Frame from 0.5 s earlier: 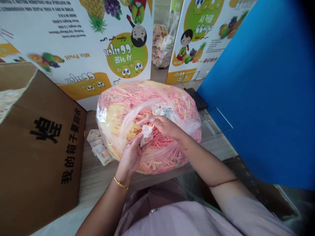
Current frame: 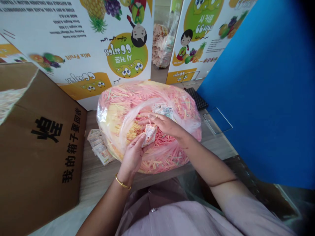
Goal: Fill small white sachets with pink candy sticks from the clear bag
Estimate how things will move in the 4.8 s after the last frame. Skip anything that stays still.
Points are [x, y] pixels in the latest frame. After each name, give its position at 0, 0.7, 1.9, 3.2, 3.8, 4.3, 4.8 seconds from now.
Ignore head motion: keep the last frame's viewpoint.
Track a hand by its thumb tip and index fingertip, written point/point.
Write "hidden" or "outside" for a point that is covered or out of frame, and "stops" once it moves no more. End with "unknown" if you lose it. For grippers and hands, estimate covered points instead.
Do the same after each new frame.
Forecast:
small white sachet: [150, 134] [150, 136] [149, 133] hidden [103, 163] stops
small white sachet: hidden hidden hidden [166, 114] [168, 111] [135, 148] [132, 142]
left hand: [146, 135]/[147, 133] [146, 135]/[147, 134] [150, 139]/[147, 131] [106, 149]/[95, 144] [110, 156]/[98, 146] [133, 145]/[133, 142] [129, 141]/[131, 138]
right hand: [147, 114]/[138, 119] [144, 121]/[141, 126] [149, 113]/[138, 113] [170, 116]/[174, 118] [170, 118]/[173, 123] [151, 136]/[147, 131] [151, 127]/[146, 126]

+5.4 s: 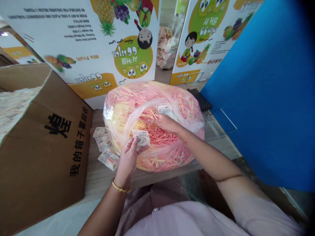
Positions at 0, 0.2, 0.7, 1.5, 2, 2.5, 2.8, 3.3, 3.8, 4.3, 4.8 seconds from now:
small white sachet: [141, 138] [144, 137] [147, 131] [152, 130] [151, 132] [151, 131] [150, 131] [150, 131] [149, 131] [147, 129] [146, 131]
bunch of pink candy sticks: [155, 118] [160, 119] [159, 120] [158, 119] [154, 121] [155, 121] [153, 121] [153, 121] [153, 122] [149, 124] [145, 129]
left hand: [139, 137]/[142, 136] [143, 136]/[146, 134] [148, 132]/[148, 133] [149, 132]/[151, 131] [149, 132]/[152, 130] [149, 132]/[151, 130] [148, 131]/[150, 129] [148, 131]/[151, 129] [146, 130]/[149, 129] [144, 130]/[148, 128] [143, 130]/[149, 126]
right hand: [147, 119]/[149, 120] [153, 113]/[154, 118] [152, 127]/[150, 121] [167, 89]/[161, 108] [156, 102]/[153, 115] [153, 104]/[143, 113] [151, 105]/[143, 112] [150, 105]/[140, 114] [149, 108]/[140, 113] [144, 115]/[139, 118] [146, 112]/[138, 117]

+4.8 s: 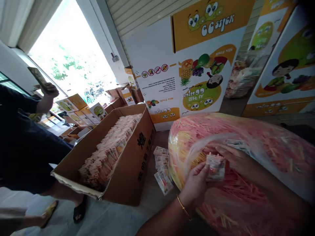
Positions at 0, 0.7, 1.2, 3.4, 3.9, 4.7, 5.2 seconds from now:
bunch of filled sachets: [161, 162] [161, 162] [161, 162] [162, 168] [163, 170] [160, 179] [164, 174]
left hand: [214, 166]/[219, 164] [220, 171]/[218, 163] [219, 172]/[218, 165] [162, 182]/[156, 169] [163, 181]/[158, 169] [164, 184]/[157, 168] [164, 181]/[160, 175]
right hand: [217, 147]/[204, 149] [217, 155]/[207, 149] [214, 156]/[206, 151] [163, 159]/[160, 155] unknown

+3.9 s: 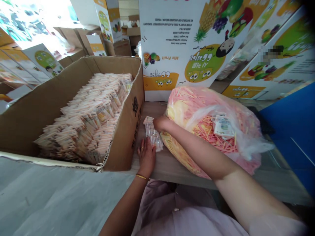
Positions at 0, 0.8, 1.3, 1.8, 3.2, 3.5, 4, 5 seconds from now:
bunch of filled sachets: [154, 138] [152, 145] [154, 142] [152, 142] [148, 149] [150, 151] [150, 149] [146, 156]
left hand: [154, 147]/[149, 137] [156, 149]/[149, 136] [156, 147]/[152, 142] [155, 145]/[141, 130] [154, 158]/[145, 144] [153, 160]/[145, 145] [155, 159]/[143, 141] [152, 159]/[147, 148]

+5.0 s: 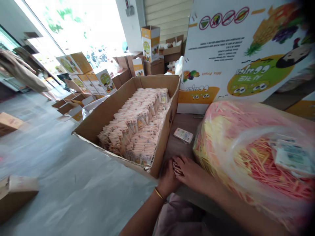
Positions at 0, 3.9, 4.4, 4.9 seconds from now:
right hand: [179, 173]/[172, 159] [185, 76]/[187, 78] outside [297, 152]/[311, 155]

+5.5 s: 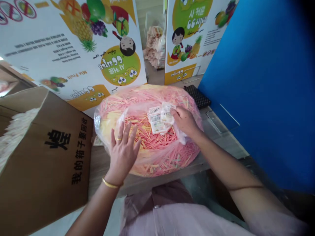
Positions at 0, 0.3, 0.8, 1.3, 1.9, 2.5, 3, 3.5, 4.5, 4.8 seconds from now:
small white sachet: [158, 119] [156, 124] [129, 148] [136, 149] [138, 147] [140, 143] [140, 139] [140, 141] [144, 138] [143, 139]
bunch of yellow-orange candy sticks: hidden hidden hidden hidden hidden [142, 119] [147, 120] [142, 130] [143, 130] [140, 130]
left hand: [140, 142]/[137, 126] [140, 157]/[127, 140] [128, 152]/[131, 149] [130, 152]/[135, 146] [133, 150]/[136, 146] [135, 144]/[138, 142] [136, 143]/[139, 142] [135, 143]/[139, 141] [138, 143]/[143, 140] [137, 142]/[142, 139]
right hand: [170, 110]/[174, 117] [158, 121]/[158, 127] [135, 138]/[137, 143] [132, 130]/[133, 132] [135, 129]/[133, 130] [140, 122]/[137, 119] [141, 123]/[144, 126] [137, 130]/[145, 134] [138, 120]/[136, 130] [134, 128]/[131, 133]

